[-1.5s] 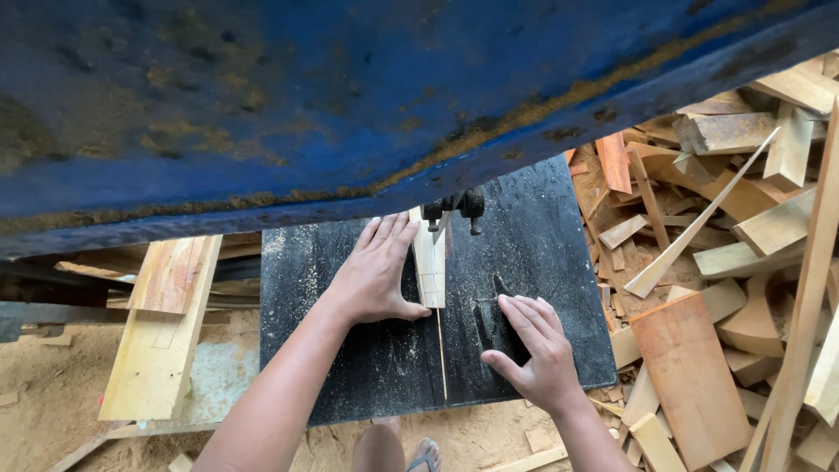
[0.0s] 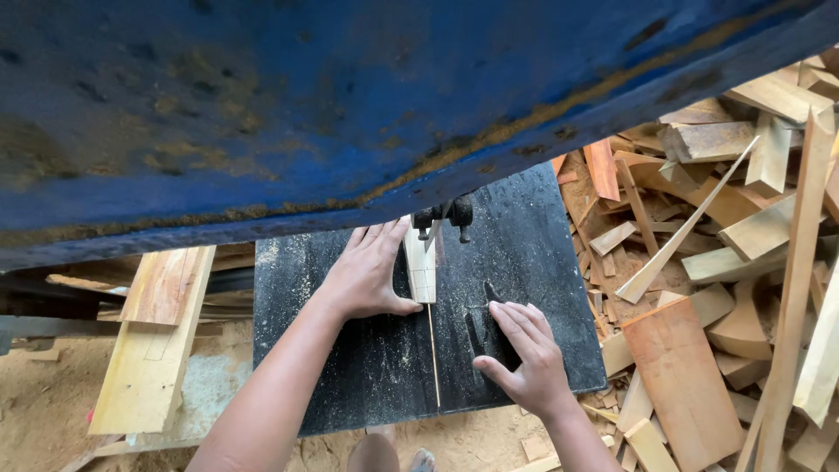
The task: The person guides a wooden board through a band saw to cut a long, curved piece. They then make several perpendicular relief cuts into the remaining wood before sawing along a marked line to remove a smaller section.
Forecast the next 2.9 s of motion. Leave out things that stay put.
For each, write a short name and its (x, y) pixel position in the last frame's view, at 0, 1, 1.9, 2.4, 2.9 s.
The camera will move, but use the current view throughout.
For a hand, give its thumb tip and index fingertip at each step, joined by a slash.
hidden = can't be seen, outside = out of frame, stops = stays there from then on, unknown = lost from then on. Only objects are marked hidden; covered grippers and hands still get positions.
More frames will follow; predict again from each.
long curved wooden piece: (419, 262) (418, 258) (417, 256) (417, 249) (418, 241)
left hand: (418, 314)/(402, 211) (418, 307)/(401, 209) (415, 299)/(402, 206) (410, 291)/(401, 204) (407, 284)/(405, 199)
right hand: (473, 363)/(495, 305) (473, 364)/(493, 307) (474, 366)/(495, 309) (473, 382)/(492, 328) (476, 378)/(496, 329)

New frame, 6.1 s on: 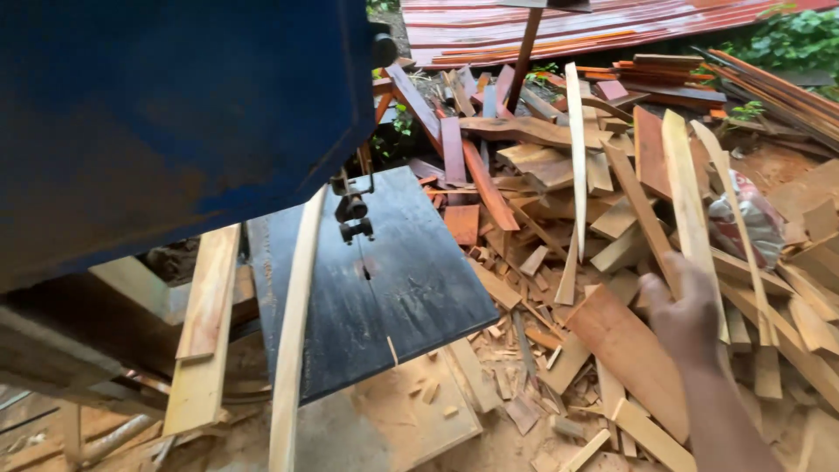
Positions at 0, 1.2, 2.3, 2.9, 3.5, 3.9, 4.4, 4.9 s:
long curved wooden piece: (294, 328) (489, 454) (546, 251) (530, 224) (514, 207) stops
left hand: outside/(366, 447) outside (389, 317)/(383, 301) (383, 291)/(377, 277) (375, 273)/(368, 259) stops
right hand: (652, 276)/(684, 258) (586, 391)/(572, 393) (564, 257)/(561, 259) (524, 241)/(523, 242) (509, 222)/(507, 223) stops

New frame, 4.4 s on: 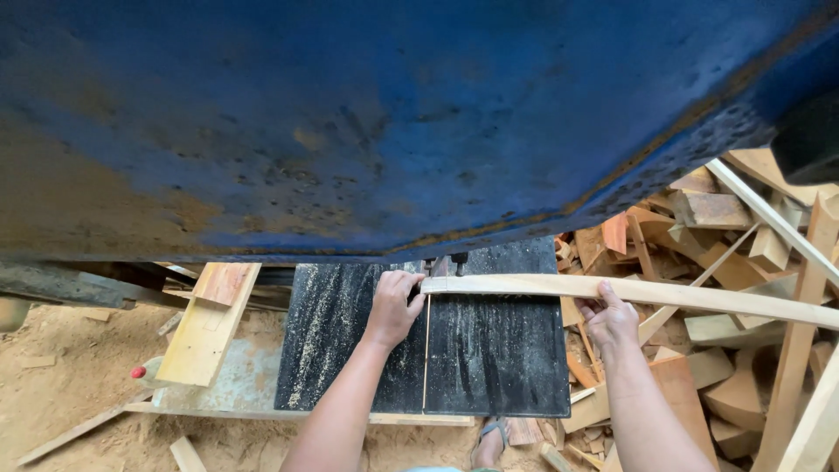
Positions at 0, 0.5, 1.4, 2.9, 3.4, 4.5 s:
long curved wooden piece: (629, 290) (633, 298) (636, 311) (633, 305) (631, 302) (631, 298)

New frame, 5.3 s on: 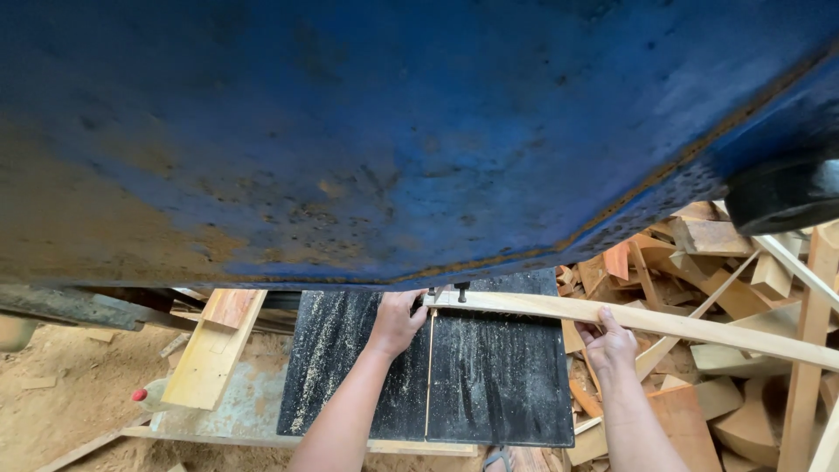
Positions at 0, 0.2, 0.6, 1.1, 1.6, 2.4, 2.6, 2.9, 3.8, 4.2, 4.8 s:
long curved wooden piece: (632, 319) (634, 317) (636, 330) (655, 420) outside outside outside outside outside (645, 462) (642, 431)
left hand: (424, 306)/(422, 288) (426, 307)/(424, 288) (424, 309)/(423, 291) outside/(438, 435) outside/(470, 445) outside outside outside outside (419, 434)/(421, 404) (426, 417)/(426, 390)
right hand: (605, 308)/(602, 306) (605, 308)/(602, 305) (606, 318)/(604, 315) (654, 419)/(646, 412) outside outside outside outside outside (542, 430)/(569, 418) (668, 428)/(632, 430)

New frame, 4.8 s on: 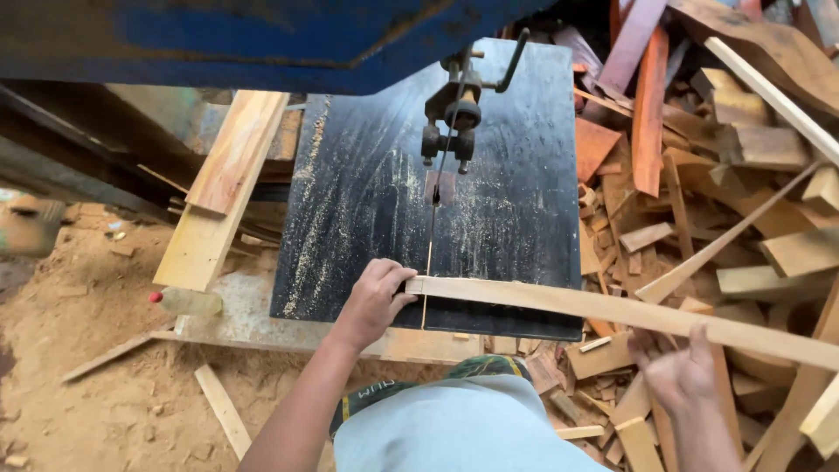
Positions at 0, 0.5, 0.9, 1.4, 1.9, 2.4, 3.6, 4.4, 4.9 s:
long curved wooden piece: (642, 315) (613, 301) (607, 301) (613, 260) (610, 232) (608, 225) stops
left hand: (414, 301)/(414, 274) (402, 294)/(402, 269) (404, 297)/(403, 273) (419, 241)/(415, 220) (421, 222)/(417, 202) (421, 219)/(416, 198) stops
right hand: (671, 322)/(634, 328) (659, 303)/(653, 300) (625, 298)/(619, 297) (617, 250)/(615, 249) (616, 226)/(613, 227) (613, 218)/(609, 220) stops

